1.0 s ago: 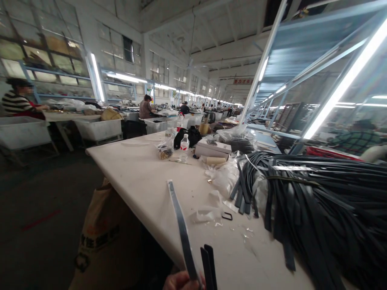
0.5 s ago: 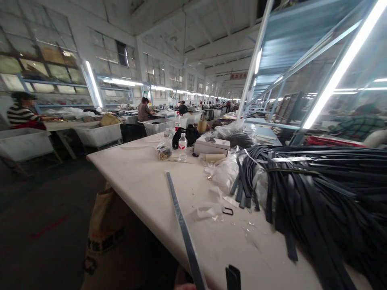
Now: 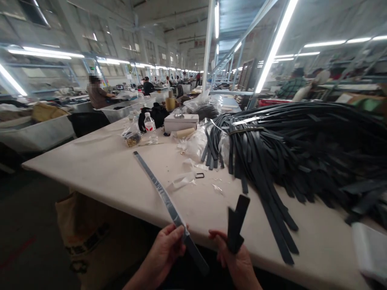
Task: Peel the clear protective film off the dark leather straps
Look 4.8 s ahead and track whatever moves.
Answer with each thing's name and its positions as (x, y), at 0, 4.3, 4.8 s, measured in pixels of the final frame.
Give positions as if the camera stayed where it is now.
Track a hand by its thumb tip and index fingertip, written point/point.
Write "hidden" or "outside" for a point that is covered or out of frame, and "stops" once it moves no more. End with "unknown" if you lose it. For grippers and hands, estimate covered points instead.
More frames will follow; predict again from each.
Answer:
clear plastic film sleeve: (180, 182) (180, 182) (187, 176)
left hand: (185, 228)/(186, 227) (218, 233)/(219, 233) (187, 190)/(191, 194)

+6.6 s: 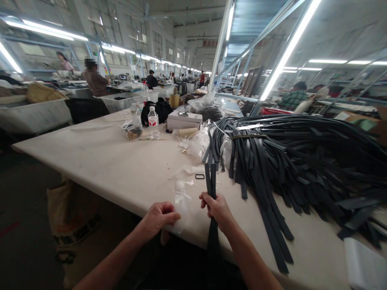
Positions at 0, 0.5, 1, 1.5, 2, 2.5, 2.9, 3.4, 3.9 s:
small bunch of dark leather straps: (212, 197) (229, 201) (240, 210) (183, 228) (176, 232) (172, 241) (167, 241) (171, 239) (172, 246)
clear plastic film sleeve: (181, 205) (154, 169) (115, 170) (152, 199) (133, 199) (122, 212) (137, 224) (154, 235) (153, 233)
left hand: (180, 215)/(173, 219) (139, 154)/(136, 159) (136, 176)/(136, 180) (162, 199)/(159, 203) (149, 204)/(147, 206) (155, 233)/(155, 233) (157, 240)/(159, 241) (159, 239)/(161, 239) (161, 240)/(162, 240)
right hand: (201, 193)/(199, 200) (221, 184)/(218, 192) (233, 196)/(227, 202) (184, 228)/(184, 243) (175, 239)/(174, 250) (173, 242)/(177, 260) (166, 243)/(172, 264) (167, 242)/(171, 263) (172, 248)/(175, 265)

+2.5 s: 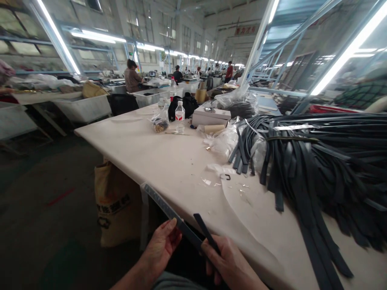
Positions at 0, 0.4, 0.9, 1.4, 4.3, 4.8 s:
clear plastic film sleeve: (151, 197) (164, 212) (178, 225) (177, 223) hidden hidden
left hand: (178, 224)/(178, 224) (180, 231)/(182, 232) (182, 230)/(184, 231) (183, 232)/(185, 232) outside (262, 254)/(260, 235)

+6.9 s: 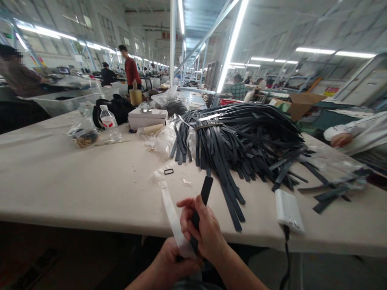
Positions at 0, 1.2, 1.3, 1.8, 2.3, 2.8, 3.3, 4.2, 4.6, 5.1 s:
small bunch of dark leather straps: (201, 205) (175, 224) (169, 227) (192, 219) (176, 220) (164, 222) (148, 227) (151, 235) (151, 237) (163, 242)
clear plastic film sleeve: (174, 219) (138, 219) (140, 216) (103, 177) (58, 225) (117, 227) (88, 235) (83, 251) (86, 248) (100, 245)
left hand: (202, 265)/(204, 267) (154, 223)/(160, 221) (157, 225)/(164, 221) (47, 172)/(49, 173) (135, 209)/(137, 208) (147, 223)/(153, 223) (134, 235)/(140, 232) (126, 237)/(130, 235) (128, 238)/(132, 235) (124, 241)/(128, 238)
right hand: (199, 195)/(177, 206) (168, 237)/(166, 239) (165, 235)/(162, 241) (183, 225)/(181, 228) (167, 226)/(169, 235) (158, 229)/(160, 237) (146, 241)/(142, 230) (146, 240)/(144, 231) (149, 243)/(146, 236) (161, 240)/(155, 238)

